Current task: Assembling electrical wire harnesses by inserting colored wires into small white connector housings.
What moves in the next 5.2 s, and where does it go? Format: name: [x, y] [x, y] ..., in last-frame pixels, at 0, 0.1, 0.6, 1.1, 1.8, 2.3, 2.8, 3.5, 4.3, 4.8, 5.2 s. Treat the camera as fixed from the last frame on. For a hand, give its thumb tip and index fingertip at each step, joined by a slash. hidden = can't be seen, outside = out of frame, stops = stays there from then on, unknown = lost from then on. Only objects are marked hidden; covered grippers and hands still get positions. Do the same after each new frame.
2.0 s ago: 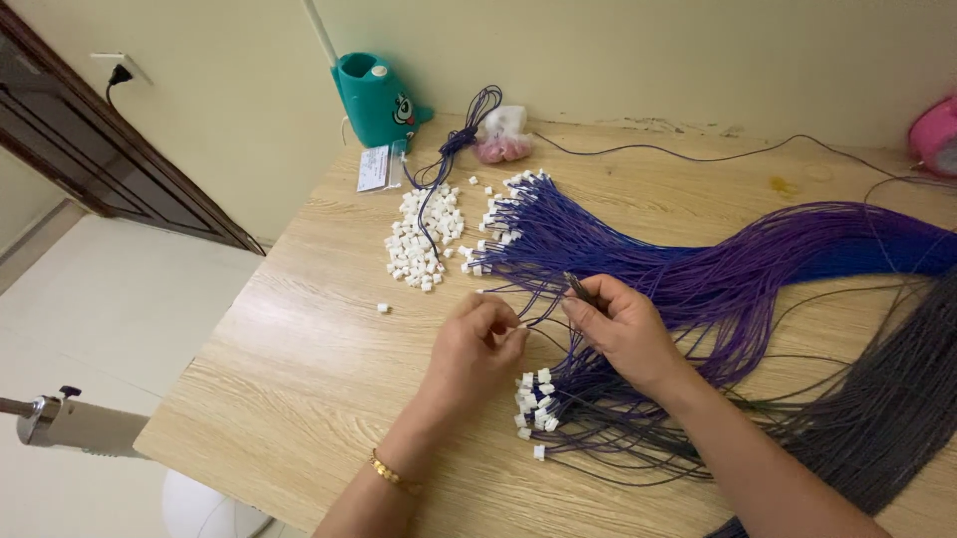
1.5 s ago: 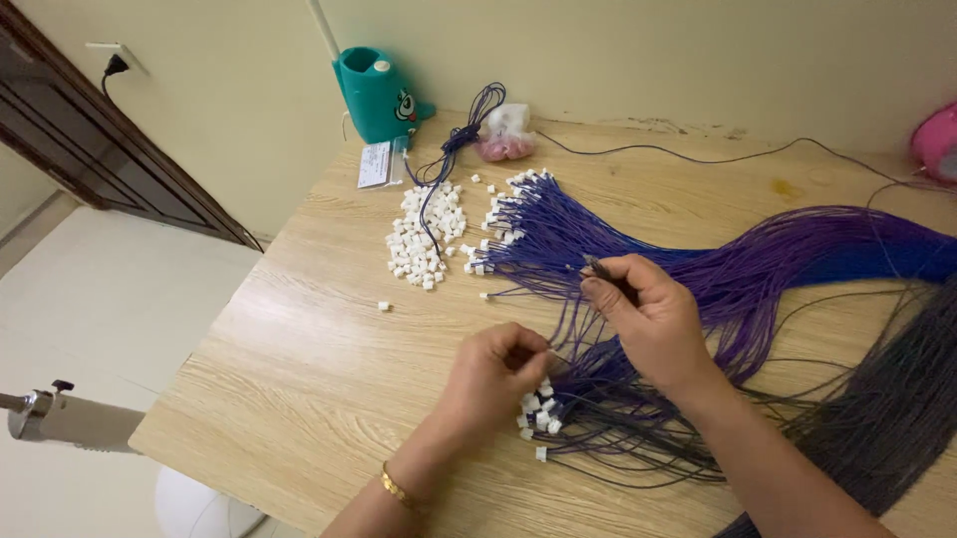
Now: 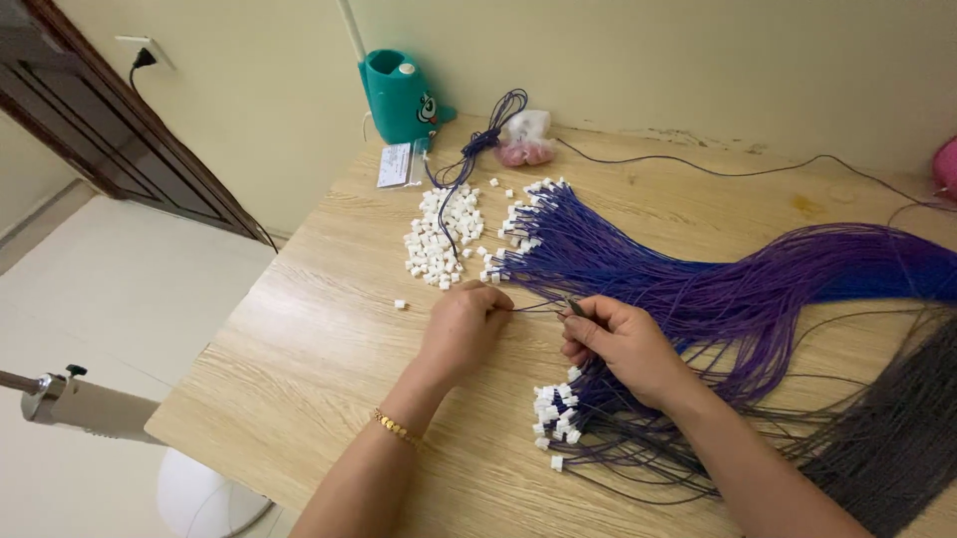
small bunch of black wires: [579, 311] [580, 312] [593, 320] [594, 326] hidden hidden hidden [598, 345] [588, 346] [590, 317] [566, 317]
white connector with blue and purple wires: [505, 308] [506, 306] [527, 309] [539, 317] hidden hidden hidden [548, 336] [545, 341] [545, 351] [540, 384]
left hand: [506, 311]/[505, 303] [506, 308]/[506, 303] [519, 306]/[531, 299] [527, 311]/[539, 304] [850, 420]/[857, 428] unknown

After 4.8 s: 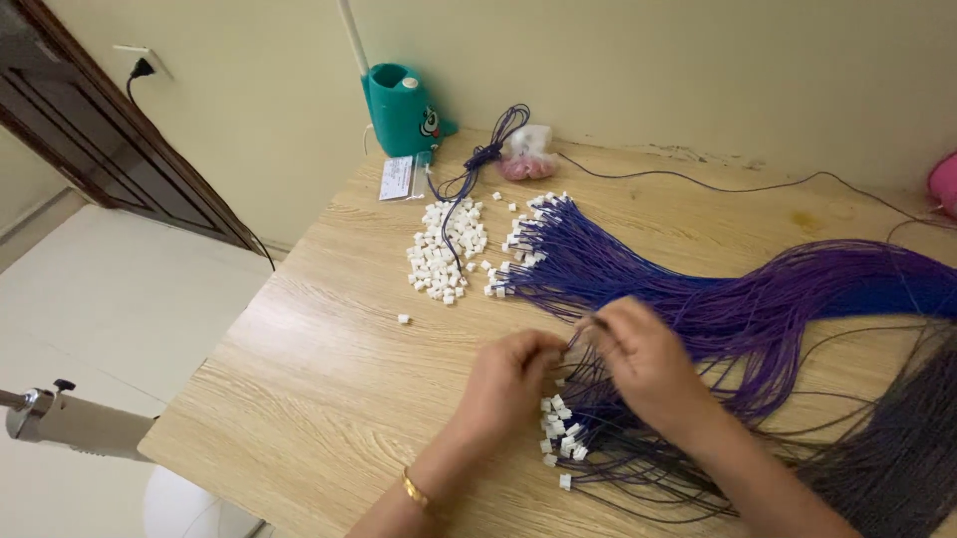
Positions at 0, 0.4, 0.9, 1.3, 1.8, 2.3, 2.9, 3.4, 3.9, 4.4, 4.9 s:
small bunch of black wires: [597, 321] [570, 321] [592, 330] [601, 323] [598, 329] [594, 334] [587, 344] [606, 304] [584, 339] [593, 329] [593, 334]
white connector with blue and purple wires: [559, 356] [558, 389] [558, 389] [558, 389] [558, 389] [558, 389] [558, 389] hidden hidden hidden hidden
white connector with blue and purple wires: hidden [497, 303] [496, 298] [525, 296] [551, 333] [548, 334] [554, 342] [570, 387] [546, 384] stops
white connector with blue and purple wires: hidden hidden hidden hidden hidden hidden hidden hidden [496, 300] [511, 313] [534, 334]
left hand: [555, 351]/[564, 348] [542, 364]/[549, 355] [499, 304]/[491, 292] [524, 300]/[522, 291] [543, 334]/[551, 326] [543, 336]/[550, 328] [550, 341]/[558, 334] [565, 392]/[571, 383] [496, 318]/[490, 306] [521, 325]/[513, 317] [528, 337]/[537, 330]
right hand: [585, 334]/[586, 329] [574, 327]/[575, 323] [573, 337]/[576, 334] [582, 333]/[580, 328] [575, 339]/[576, 336] [571, 341]/[576, 339] [568, 346]/[580, 340] [587, 319]/[591, 310] [565, 343]/[566, 343] [573, 336]/[570, 331] [569, 339]/[568, 341]

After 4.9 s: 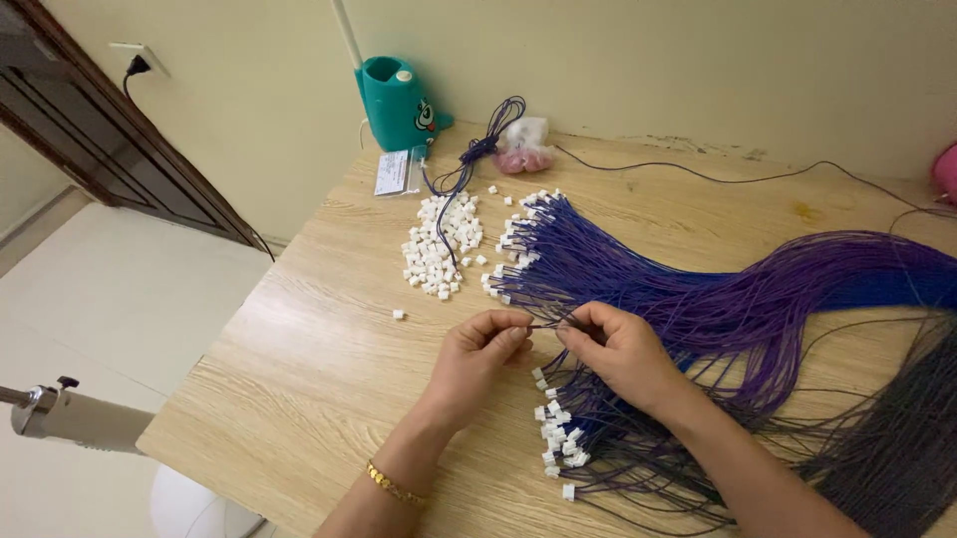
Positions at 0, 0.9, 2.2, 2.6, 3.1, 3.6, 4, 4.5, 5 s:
small bunch of black wires: [586, 327] [581, 335] [565, 323] [568, 327] [578, 331] [581, 336] [581, 337] [579, 343] [580, 315]
white connector with blue and purple wires: [526, 327] [536, 334] [538, 380] [538, 380] [538, 380] [538, 380] [538, 380] [538, 380] hidden
white connector with blue and purple wires: hidden hidden [490, 291] [490, 284] [523, 320] [537, 324] [537, 328] [545, 336] [572, 394]
left hand: [520, 330]/[529, 324] [527, 336]/[534, 326] [491, 306]/[491, 295] [491, 285]/[489, 275] [519, 323]/[525, 316] [525, 326]/[534, 319] [523, 327]/[533, 319] [532, 334]/[538, 327] [559, 386]/[563, 381]
right hand: [562, 332]/[562, 335] [559, 343]/[562, 345] [558, 337]/[553, 329] [560, 334]/[558, 338] [560, 339]/[562, 337] [562, 340]/[558, 332] [564, 346]/[570, 346] [560, 349]/[568, 346] [572, 319]/[572, 309]

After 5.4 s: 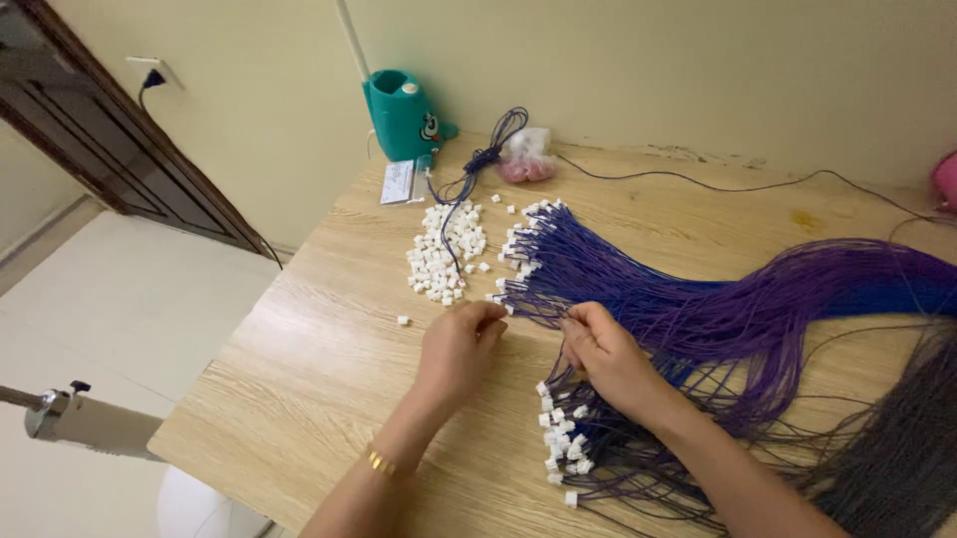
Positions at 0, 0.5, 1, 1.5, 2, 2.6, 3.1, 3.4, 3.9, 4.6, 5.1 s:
small bunch of black wires: [573, 317] [572, 319] [568, 334] [569, 334] [564, 335] [574, 342] [577, 340] [575, 343] [573, 343] [582, 315] [571, 324]
white connector with blue and purple wires: [508, 309] [512, 309] [544, 339] [546, 347] [544, 343] [534, 334] [536, 334] [535, 335] [536, 335] [544, 367] [552, 381]
left hand: [507, 327]/[508, 316] [517, 314]/[502, 311] [536, 343]/[542, 346] [538, 340]/[540, 345] [537, 335]/[541, 335] [524, 320]/[534, 330] [527, 320]/[536, 328] [528, 319]/[535, 329] [529, 320]/[533, 329] [540, 349]/[544, 352] [503, 319]/[500, 307]
right hand: [566, 325]/[561, 328] [567, 329]/[564, 331] [559, 339]/[558, 338] [558, 341]/[558, 342] [553, 346]/[554, 350] [558, 346]/[560, 347] [560, 345]/[564, 346] [558, 348]/[564, 349] [557, 347]/[568, 345] [571, 324]/[570, 325] [563, 332]/[560, 328]

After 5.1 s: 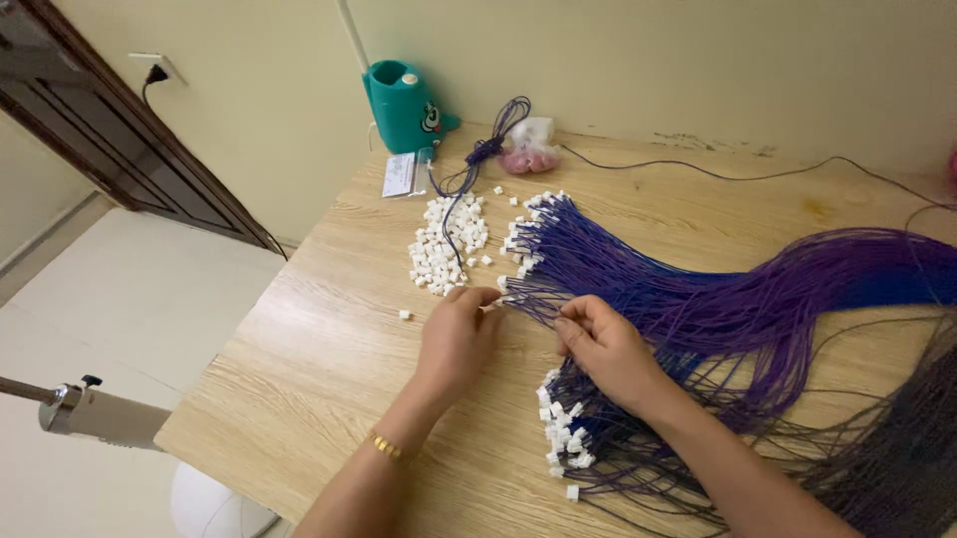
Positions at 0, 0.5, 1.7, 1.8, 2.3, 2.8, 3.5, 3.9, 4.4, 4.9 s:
small bunch of black wires: [568, 317] [565, 326] [569, 334] [569, 334] [564, 338] hidden hidden hidden hidden hidden
white connector with blue and purple wires: [495, 303] [507, 305] [531, 331] [531, 331] [541, 333] [567, 399] hidden hidden hidden hidden
white connector with blue and purple wires: hidden hidden [494, 292] [494, 292] [494, 292] [494, 292] [500, 308] [526, 330] stops
left hand: [499, 313]/[497, 301] [508, 315]/[504, 308] [521, 328]/[531, 322] [520, 328]/[531, 322] [531, 331]/[537, 326] [564, 401]/[565, 394] [498, 317]/[496, 304] [523, 338]/[528, 329] stops
right hand: [561, 325]/[558, 321] [553, 333]/[552, 329] [557, 336]/[561, 327] [556, 337]/[559, 328] [551, 340]/[560, 332] [574, 309]/[563, 302] [558, 337]/[559, 336] [556, 334]/[559, 332] [556, 343]/[559, 334] [556, 345]/[562, 339]

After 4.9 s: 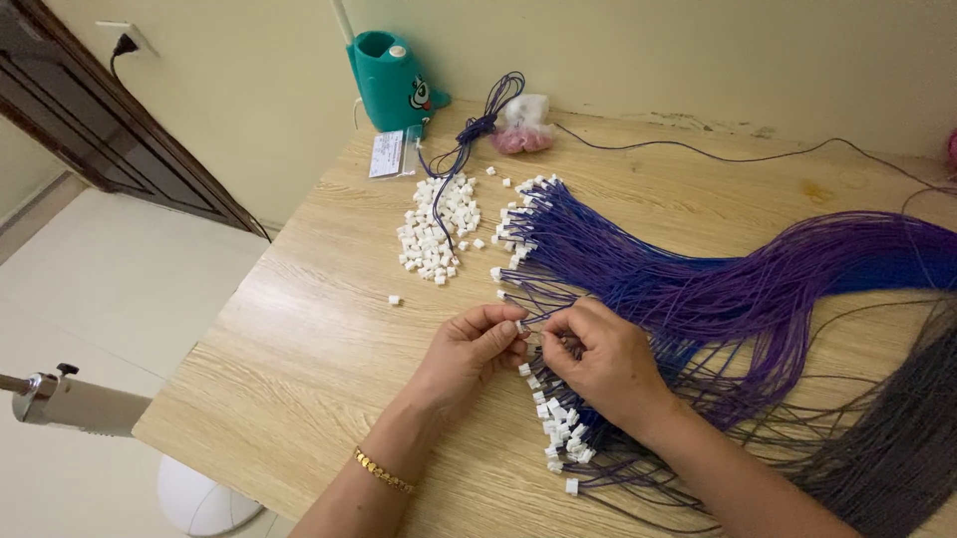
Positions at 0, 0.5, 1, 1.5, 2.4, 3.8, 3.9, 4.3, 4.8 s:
small bunch of black wires: hidden hidden hidden hidden hidden [642, 417] [635, 403] [697, 368] [797, 311]
left hand: [512, 326]/[523, 316] [518, 331]/[529, 319] [522, 331]/[532, 319] [526, 331]/[534, 322] [511, 303]/[515, 285] [492, 309]/[502, 293] [496, 315]/[507, 297] [651, 364]/[673, 348] outside/[712, 527]
right hand: [545, 339]/[552, 333] [545, 336]/[557, 334] [549, 335]/[555, 332] [545, 335]/[554, 333] [557, 360]/[559, 350] [649, 452]/[625, 453] [647, 431]/[628, 433] [630, 418]/[619, 420] [810, 334]/[767, 344]

